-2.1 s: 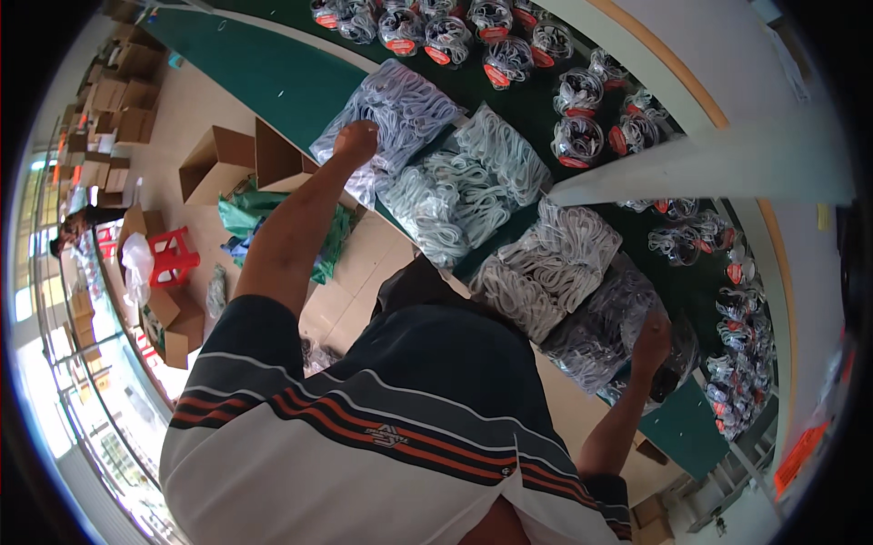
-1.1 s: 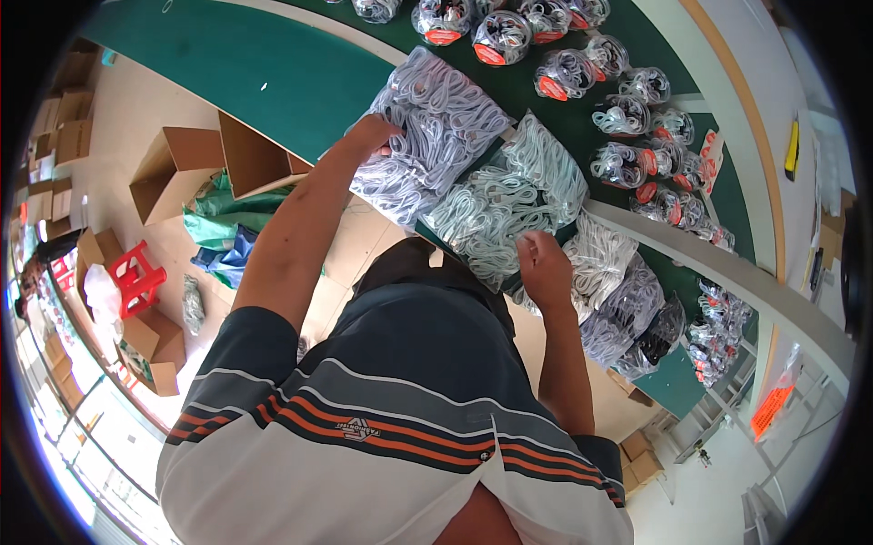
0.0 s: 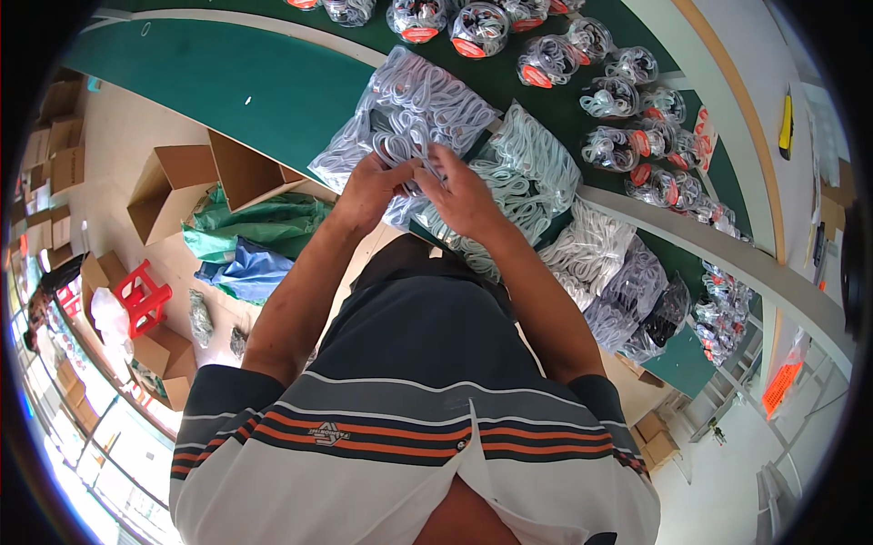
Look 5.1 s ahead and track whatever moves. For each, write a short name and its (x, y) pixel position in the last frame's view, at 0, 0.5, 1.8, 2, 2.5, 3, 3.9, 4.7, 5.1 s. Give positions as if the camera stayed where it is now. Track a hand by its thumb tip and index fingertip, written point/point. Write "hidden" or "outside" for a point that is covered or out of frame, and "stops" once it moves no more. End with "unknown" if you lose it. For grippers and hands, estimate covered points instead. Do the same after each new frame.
bunch of coiled cables: (401, 153) (431, 196) (409, 205) (453, 170) (474, 184) (499, 208) (559, 301) (534, 286) (539, 260)
left hand: (410, 164)/(414, 163) (427, 184)/(440, 180) (429, 208)/(429, 208) (467, 200)/(463, 193) (484, 201)/(487, 190) (501, 217)/(511, 207) (572, 303)/(576, 299) (547, 269)/(548, 273) (547, 272)/(546, 258)
right hand: (431, 175)/(435, 158) (443, 198)/(436, 198) (523, 183)/(527, 188) (524, 187)/(523, 190) (535, 185)/(521, 178) (536, 207)/(522, 205) (579, 283)/(573, 281) (570, 249)/(567, 259) (578, 261)/(572, 263)

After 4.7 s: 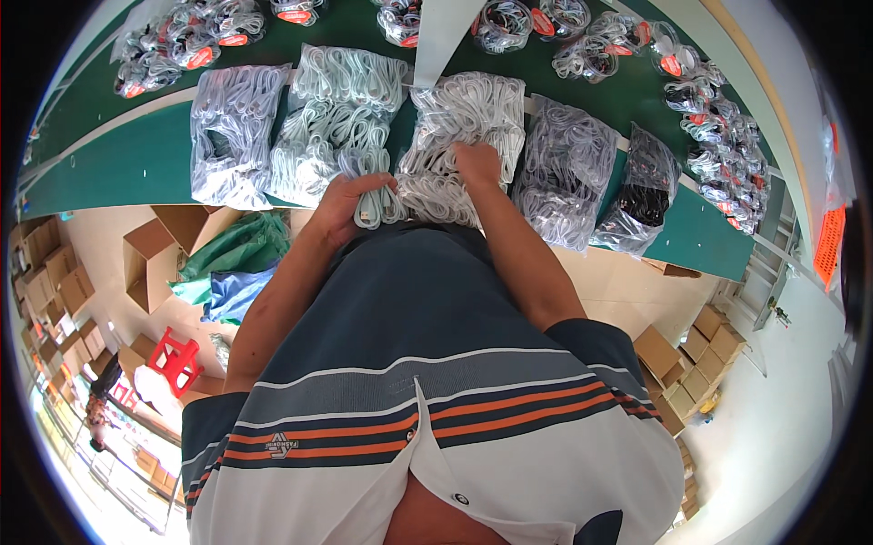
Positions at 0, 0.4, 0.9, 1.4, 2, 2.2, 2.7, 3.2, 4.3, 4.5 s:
bunch of coiled cables: (378, 203) (384, 173) (436, 200) (388, 184) (428, 189) (447, 200) (490, 237) (465, 223) (577, 231) (595, 241)
left hand: (383, 179)/(392, 183) (398, 182)/(398, 167) (435, 199)/(446, 171) (397, 186)/(390, 171) (430, 187)/(434, 178) (451, 202)/(461, 192) (504, 249)/(508, 237) (474, 232)/(482, 222) (570, 233)/(586, 218) (588, 243)/(600, 231)
right hand: (459, 147)/(469, 159) (464, 154)/(461, 161) (440, 180)/(433, 189) (454, 161)/(453, 157) (452, 188)/(457, 188) (470, 199)/(476, 198) (519, 234)/(517, 231) (562, 184)/(570, 189) (590, 219)/(584, 224) (603, 222)/(596, 227)

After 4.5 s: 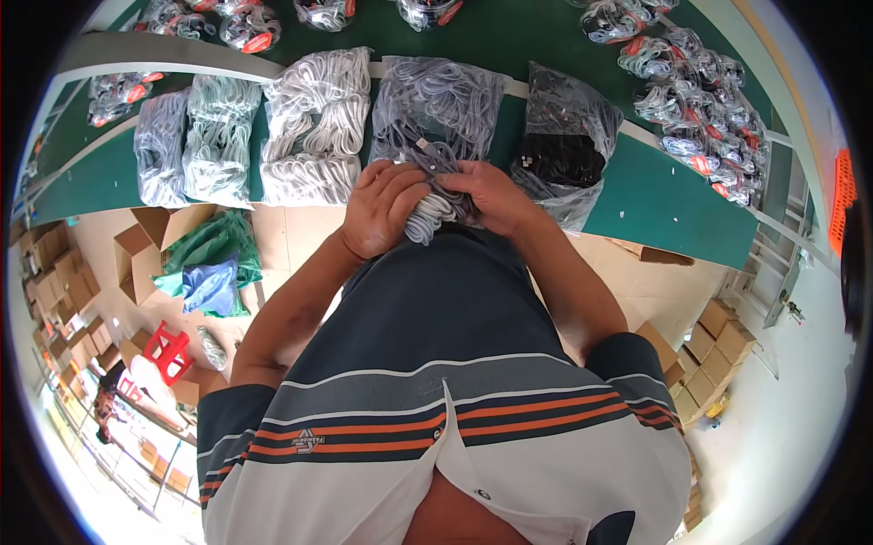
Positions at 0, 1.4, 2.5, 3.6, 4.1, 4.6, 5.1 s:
bunch of coiled cables: (434, 202) (471, 226) (441, 186) (462, 181) (450, 199) (498, 211) (559, 179)
left hand: (422, 205)/(428, 187) (478, 214)/(490, 202) (461, 200)/(444, 174) (476, 184)/(482, 175) (456, 188)/(468, 187) (500, 205)/(508, 197) (572, 183)/(559, 162)
right hand: (445, 177)/(441, 185) (477, 201)/(465, 205) (569, 151)/(573, 151) (486, 186)/(484, 165) (537, 165)/(535, 156) (556, 161)/(557, 157) (579, 184)/(576, 169)

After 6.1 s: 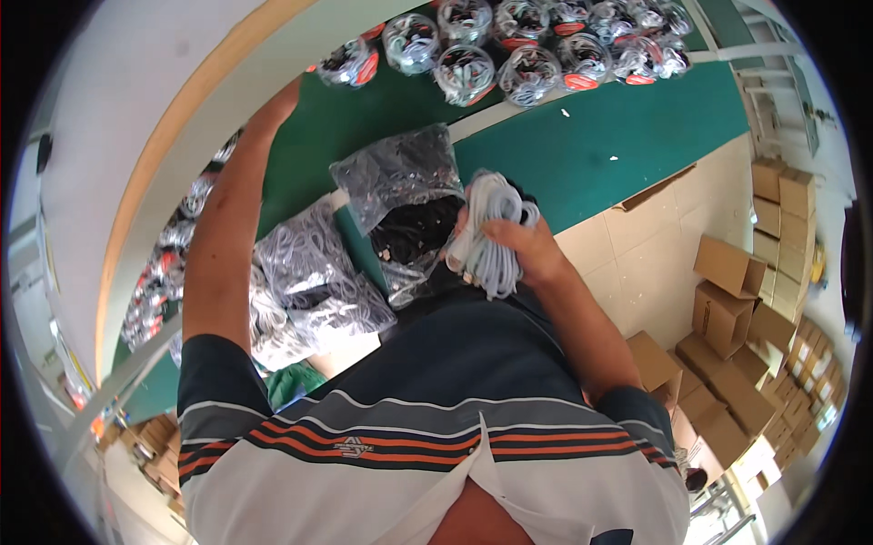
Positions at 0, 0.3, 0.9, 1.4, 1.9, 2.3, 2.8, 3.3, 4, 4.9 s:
bunch of coiled cables: (491, 234) (530, 245) (462, 247) (487, 275) (493, 276) (489, 267) (506, 258) (487, 242) (527, 204) (519, 199)
clear plastic jar with orange label: hidden hidden (405, 277) (437, 285) (448, 277) (457, 270) (483, 258) (480, 245) (526, 205) (518, 200)
left hand: (305, 70)/(294, 57) (293, 40)/(286, 34) (407, 301)/(390, 271) (457, 293)/(444, 236) (474, 291)/(464, 237) (474, 296)/(465, 221) (489, 290)/(488, 220) (499, 282)/(495, 221) (532, 214)/(523, 163) (521, 215)/(527, 196)
right hand: (490, 230)/(472, 208) (526, 246)/(510, 212) (463, 268)/(448, 224) (486, 300)/(477, 262) (495, 286)/(492, 263) (472, 234)/(474, 223) (506, 225)/(513, 220) (487, 222)/(484, 203) (565, 193)/(567, 180) (540, 207)/(550, 208)

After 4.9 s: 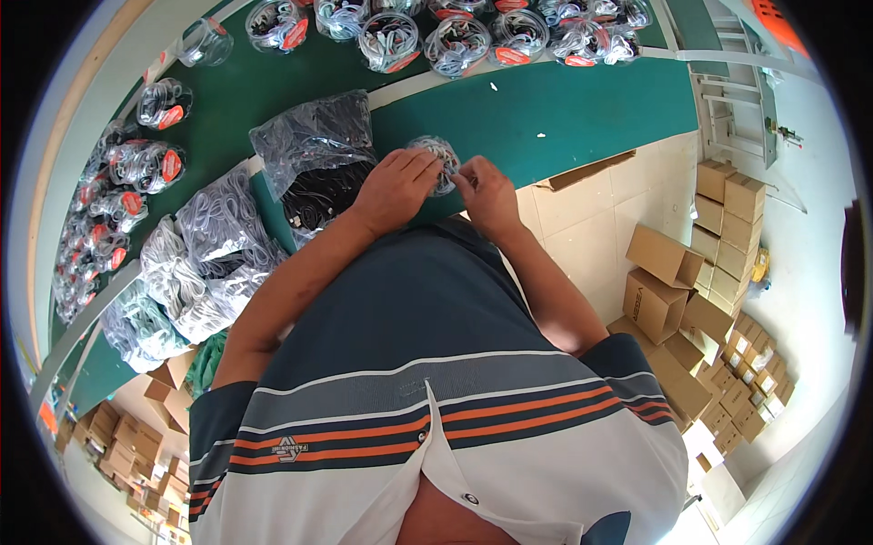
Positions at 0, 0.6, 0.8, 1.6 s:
bunch of coiled cables: (432, 165) (436, 158) (429, 164) (235, 81)
clear plastic jar with orange label: (431, 166) (436, 161) (427, 166) (235, 84)
left hand: (432, 181)/(440, 162) (432, 174)/(429, 168) (416, 189)/(415, 181) (306, 246)/(304, 237)
right hand: (455, 174)/(465, 175) (453, 163)/(469, 151) (446, 178)/(463, 149) (242, 96)/(232, 50)

